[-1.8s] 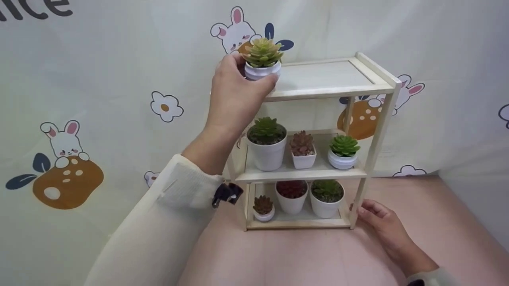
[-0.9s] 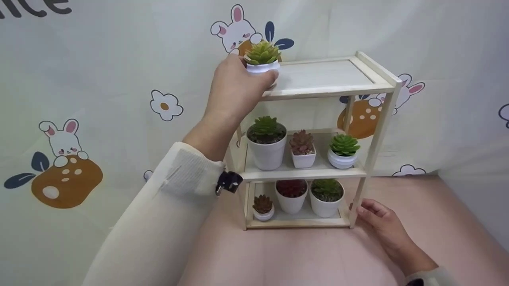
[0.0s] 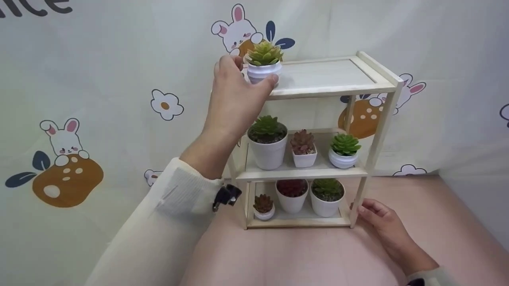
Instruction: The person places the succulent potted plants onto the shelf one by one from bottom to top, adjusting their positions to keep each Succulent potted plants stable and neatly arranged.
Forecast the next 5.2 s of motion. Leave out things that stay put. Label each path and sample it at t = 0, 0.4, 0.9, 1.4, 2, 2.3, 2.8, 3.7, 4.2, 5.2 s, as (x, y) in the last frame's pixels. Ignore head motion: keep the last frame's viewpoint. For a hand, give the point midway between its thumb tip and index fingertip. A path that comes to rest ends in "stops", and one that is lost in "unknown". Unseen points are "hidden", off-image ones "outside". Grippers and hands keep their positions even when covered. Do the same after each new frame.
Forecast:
left hand: (256, 71) (248, 81) (239, 113) (232, 154) (202, 185) (190, 191) (169, 194) (157, 211) (160, 220) (158, 215)

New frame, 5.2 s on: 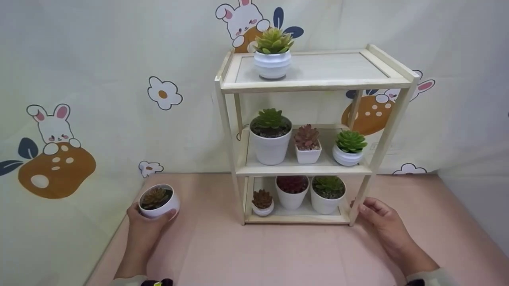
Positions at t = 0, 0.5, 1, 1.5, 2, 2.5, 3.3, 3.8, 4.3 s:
reddish succulent in large round white pot: (159, 203) (163, 196) (168, 192) (176, 190) (186, 189) (196, 189) (214, 193) (232, 190) (262, 180)
left hand: (153, 208) (157, 201) (160, 195) (168, 193) (177, 191) (187, 192) (207, 192) (222, 186) (244, 174)

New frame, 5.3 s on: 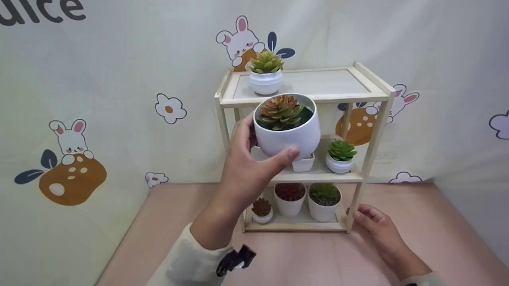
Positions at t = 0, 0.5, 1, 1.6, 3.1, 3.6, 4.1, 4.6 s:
reddish succulent in large round white pot: (286, 127) (311, 107) (333, 83) (340, 70) (338, 64) stops
left hand: (278, 131) (300, 112) (320, 88) (330, 71) (331, 68) (326, 69) (324, 79) (313, 110)

